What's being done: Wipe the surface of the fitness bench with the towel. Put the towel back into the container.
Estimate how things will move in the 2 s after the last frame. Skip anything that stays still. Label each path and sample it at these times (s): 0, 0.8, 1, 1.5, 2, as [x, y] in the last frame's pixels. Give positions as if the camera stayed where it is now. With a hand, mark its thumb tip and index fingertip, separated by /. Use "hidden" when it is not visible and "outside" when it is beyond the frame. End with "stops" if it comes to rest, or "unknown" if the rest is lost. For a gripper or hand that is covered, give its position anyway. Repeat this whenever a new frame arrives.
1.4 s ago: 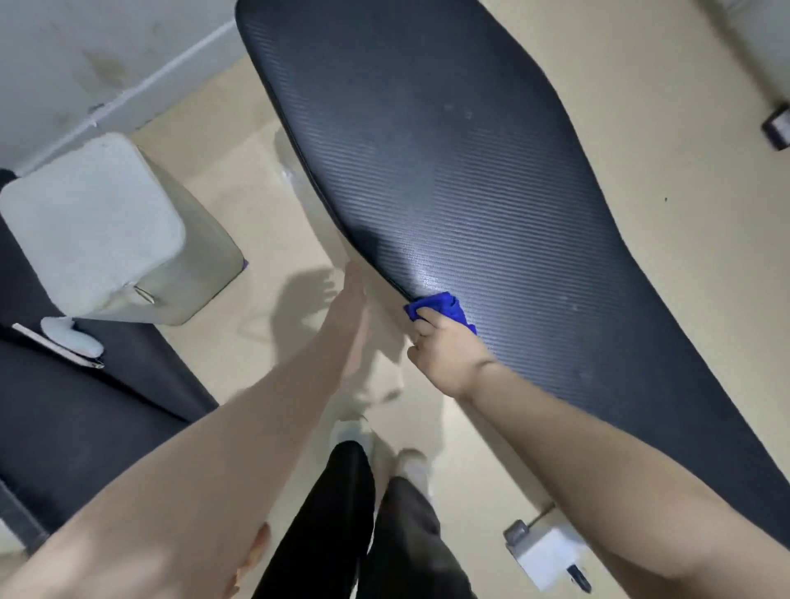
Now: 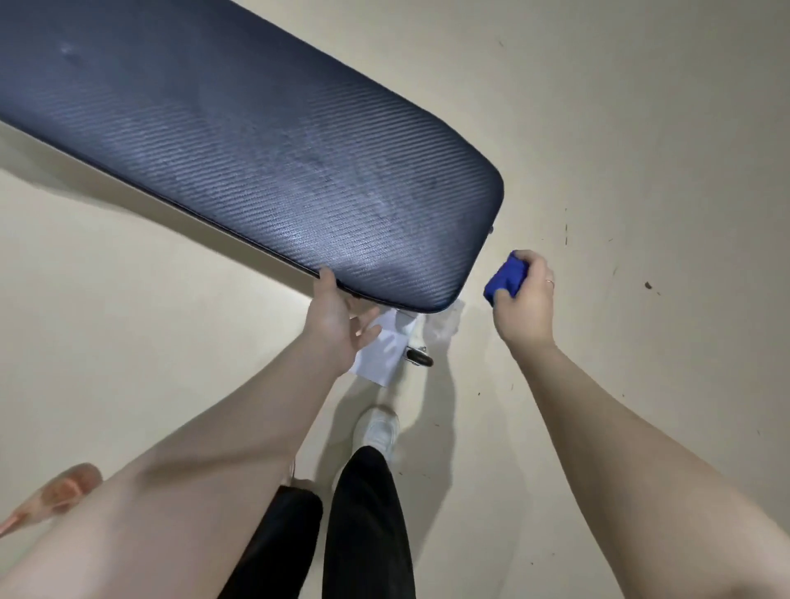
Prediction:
blue towel: [506, 278] [244, 275] [31, 273] outside outside
left hand: [327, 266]/[349, 272] [188, 207]/[243, 234] [1, 278]/[28, 268] outside outside
right hand: [505, 295]/[511, 255] [256, 256]/[219, 215] outside outside outside

